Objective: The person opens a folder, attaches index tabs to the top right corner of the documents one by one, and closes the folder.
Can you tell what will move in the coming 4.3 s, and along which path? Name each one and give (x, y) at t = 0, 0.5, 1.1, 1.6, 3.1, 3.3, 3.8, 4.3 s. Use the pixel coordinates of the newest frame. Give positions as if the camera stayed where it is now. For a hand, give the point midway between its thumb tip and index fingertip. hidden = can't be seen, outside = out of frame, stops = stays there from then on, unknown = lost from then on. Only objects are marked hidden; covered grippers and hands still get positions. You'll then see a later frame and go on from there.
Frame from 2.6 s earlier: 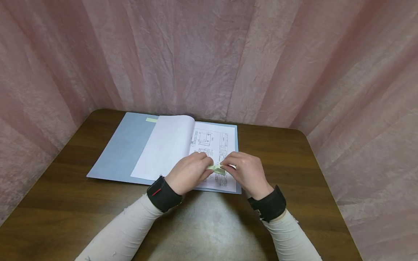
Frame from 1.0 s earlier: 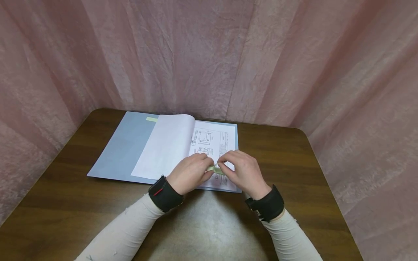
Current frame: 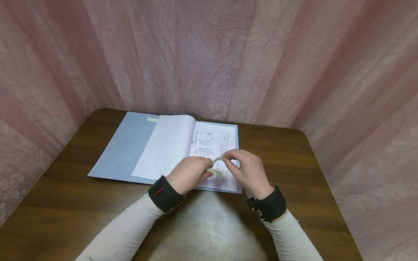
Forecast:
pad of green index tabs: (214, 172) (211, 174) (207, 189) (207, 196) stops
left hand: (209, 172) (204, 174) (201, 188) (201, 195) (201, 196) (201, 193) (201, 181) (199, 178)

